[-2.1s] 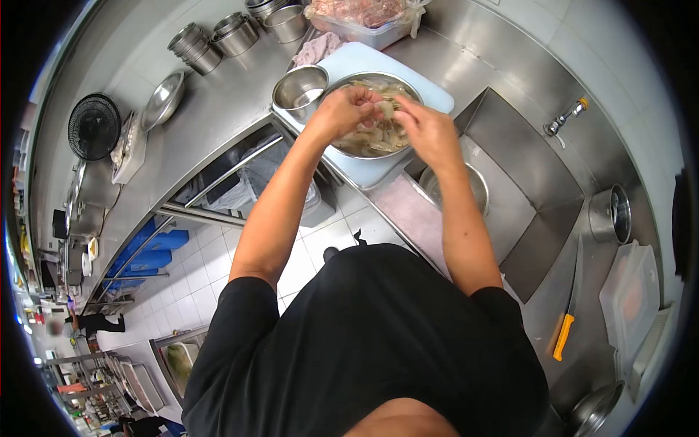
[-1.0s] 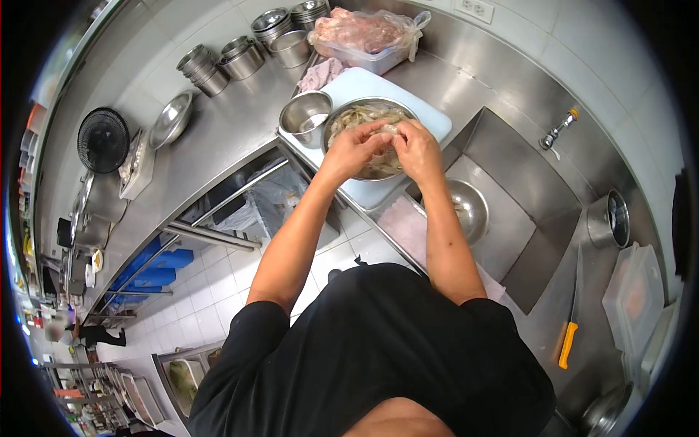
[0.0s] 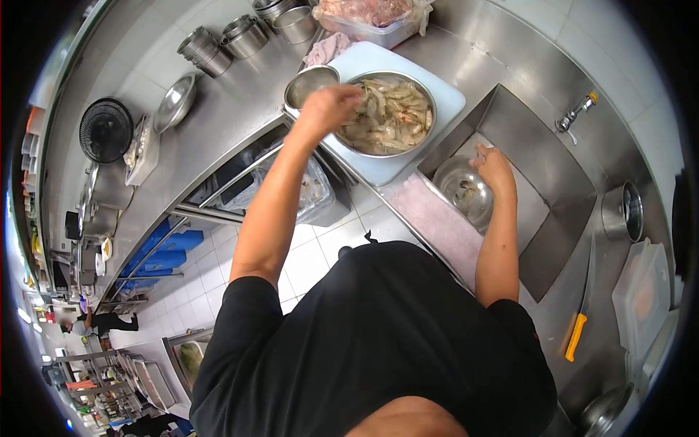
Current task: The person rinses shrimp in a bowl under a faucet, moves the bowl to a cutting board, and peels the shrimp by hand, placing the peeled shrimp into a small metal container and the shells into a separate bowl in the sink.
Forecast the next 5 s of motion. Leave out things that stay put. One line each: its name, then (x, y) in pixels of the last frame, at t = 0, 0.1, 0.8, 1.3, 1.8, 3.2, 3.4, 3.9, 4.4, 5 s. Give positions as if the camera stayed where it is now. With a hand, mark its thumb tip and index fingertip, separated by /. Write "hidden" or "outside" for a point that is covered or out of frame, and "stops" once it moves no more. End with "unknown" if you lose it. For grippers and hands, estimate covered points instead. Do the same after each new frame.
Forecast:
raw shrimp: hidden hidden (387, 100) (371, 124) (380, 97) (371, 96) (324, 73) hidden hidden hidden
raw shrimp: hidden hidden hidden hidden hidden hidden hidden hidden (378, 100) (366, 119)
left hand: (358, 106)/(357, 95) (382, 127)/(382, 118) (384, 97)/(382, 93) (371, 125)/(372, 119) (383, 99)/(383, 101) (364, 78)/(368, 86) (325, 73)/(321, 70) (393, 133)/(383, 127) (379, 101)/(377, 95) (371, 117)/(368, 111)
right hand: (476, 150)/(478, 144) (473, 146)/(476, 137) (388, 108)/(390, 103) (476, 141)/(476, 134) (392, 103)/(387, 91) (389, 106)/(395, 111) (451, 110)/(452, 107) (439, 133)/(440, 108) (384, 108)/(385, 96) (473, 141)/(475, 135)

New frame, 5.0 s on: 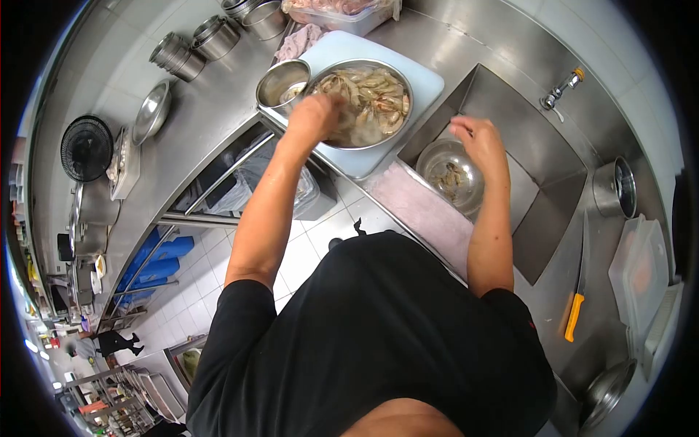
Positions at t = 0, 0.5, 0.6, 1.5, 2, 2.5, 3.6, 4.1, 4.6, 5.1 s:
raw shrimp: (340, 110) (356, 95) (353, 97) (362, 102) (357, 94) (349, 92) hidden hidden hidden hidden
raw shrimp: hidden hidden hidden hidden hidden hidden hidden (348, 87) (346, 113) (359, 102)
left hand: (344, 108)/(342, 102) (360, 98)/(358, 98) (354, 97)/(353, 97) (355, 105)/(352, 100) (348, 92)/(352, 80) (345, 83)/(346, 86) (359, 114)/(355, 109) (346, 88)/(344, 82) (347, 110)/(345, 105) (360, 100)/(361, 102)
right hand: (453, 125)/(456, 118) (367, 95)/(363, 87) (364, 99)/(360, 90) (370, 97)/(363, 97) (361, 91)/(359, 83) (357, 98)/(357, 101) (440, 115)/(442, 95) (355, 98)/(354, 87) (450, 122)/(449, 114) (368, 105)/(366, 92)

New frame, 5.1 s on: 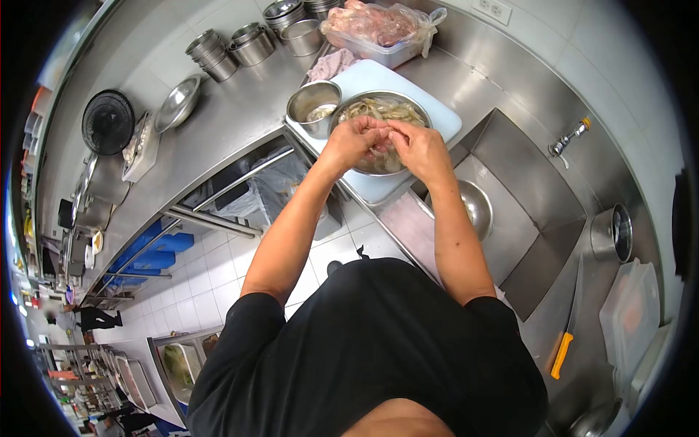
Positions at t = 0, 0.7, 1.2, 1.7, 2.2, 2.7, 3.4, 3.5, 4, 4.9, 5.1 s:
raw shrimp: (386, 132) (387, 122) (382, 130) (336, 100) (340, 109) hidden hidden hidden hidden hidden hidden
raw shrimp: hidden hidden hidden hidden hidden hidden (371, 124) (374, 125) (378, 144) (369, 131) (366, 125)
left hand: (387, 130)/(386, 132) (384, 128)/(387, 112) (378, 123)/(379, 128) (338, 97)/(340, 100) (338, 115)/(338, 109) (351, 120)/(345, 119) (371, 117)/(370, 121) (370, 116)/(370, 121) (377, 144)/(373, 142) (359, 130)/(362, 128) (361, 132)/(362, 115)
right hand: (394, 136)/(393, 124) (392, 129)/(392, 120) (386, 137)/(388, 142) (420, 133)/(420, 131) (471, 174)/(475, 171) (423, 144)/(425, 136) (377, 128)/(377, 124) (382, 133)/(382, 128) (452, 156)/(449, 144) (379, 130)/(371, 129) (374, 127)/(371, 123)

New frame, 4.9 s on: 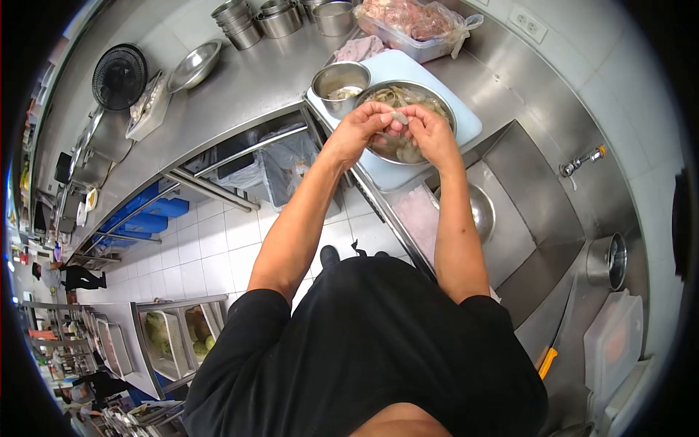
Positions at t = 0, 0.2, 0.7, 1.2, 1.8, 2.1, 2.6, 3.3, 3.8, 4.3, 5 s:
raw shrimp: (399, 118) (396, 111) (403, 119) (402, 114) (359, 81) hidden hidden hidden hidden hidden hidden
raw shrimp: hidden hidden hidden hidden hidden hidden (392, 102) (394, 123) (415, 122) (402, 120) (409, 116)
left hand: (390, 114)/(392, 113) (391, 117)/(393, 101) (398, 105)/(398, 109) (405, 101)/(402, 110) (362, 81)/(359, 70) (390, 121)/(390, 114) (393, 97)/(391, 99) (395, 123)/(392, 120) (413, 124)/(413, 120) (399, 119)/(398, 117) (408, 123)/(407, 114)
right hand: (408, 118)/(399, 116) (404, 114)/(401, 110) (404, 117)/(405, 121) (406, 118)/(407, 126) (483, 165)/(485, 156) (481, 173)/(484, 166) (397, 115)/(399, 103) (472, 157)/(473, 152) (429, 126)/(430, 111) (411, 118)/(405, 109) (412, 124)/(415, 119)

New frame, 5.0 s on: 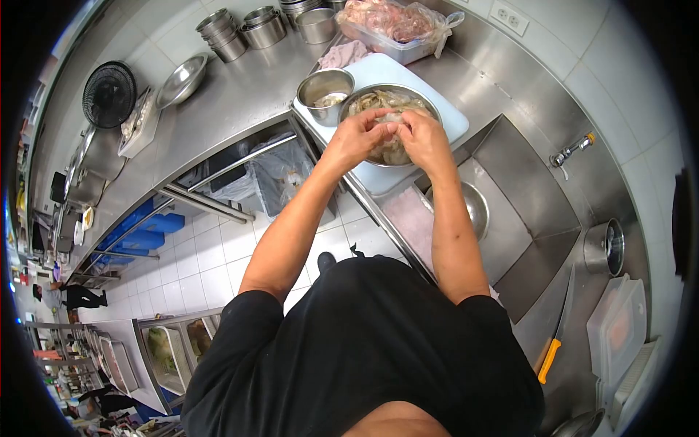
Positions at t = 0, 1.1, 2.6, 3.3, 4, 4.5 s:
raw shrimp: (393, 119) (365, 89) hidden hidden hidden hidden
raw shrimp: hidden hidden hidden (389, 114) (379, 130) (405, 125)
left hand: (392, 126)/(391, 117) (367, 91)/(370, 92) (366, 152)/(360, 145) (388, 110)/(388, 111) (375, 138)/(371, 134) (395, 124)/(396, 123)
right hand: (396, 127)/(400, 121) (467, 176)/(465, 165) (432, 129)/(432, 124) (392, 119)/(394, 110) (477, 149)/(475, 148) (421, 132)/(421, 121)

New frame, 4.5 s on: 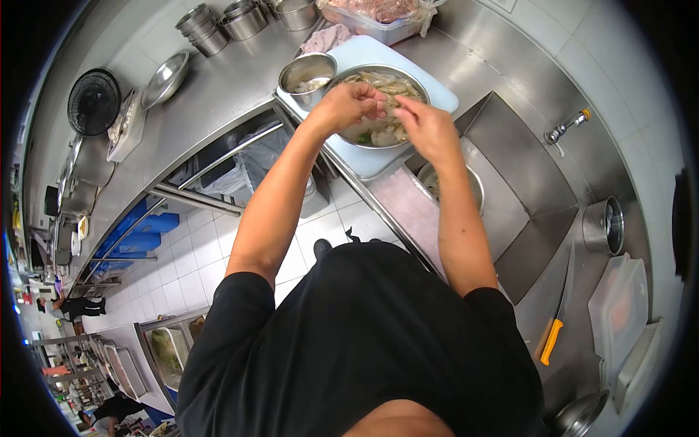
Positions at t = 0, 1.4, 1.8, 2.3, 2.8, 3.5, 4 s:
raw shrimp: (390, 105) (373, 96) (321, 68) hidden hidden hidden hidden
left hand: (379, 105)/(381, 103) (372, 85)/(369, 90) (331, 74)/(322, 65) (399, 119)/(402, 112) (353, 104)/(352, 100) (367, 105)/(368, 103) (358, 106)/(359, 102)
right hand: (406, 111)/(406, 100) (377, 100)/(377, 106) (447, 112)/(447, 115) (421, 114)/(422, 102) (367, 112)/(372, 110) (376, 111)/(378, 107) (421, 115)/(423, 111)

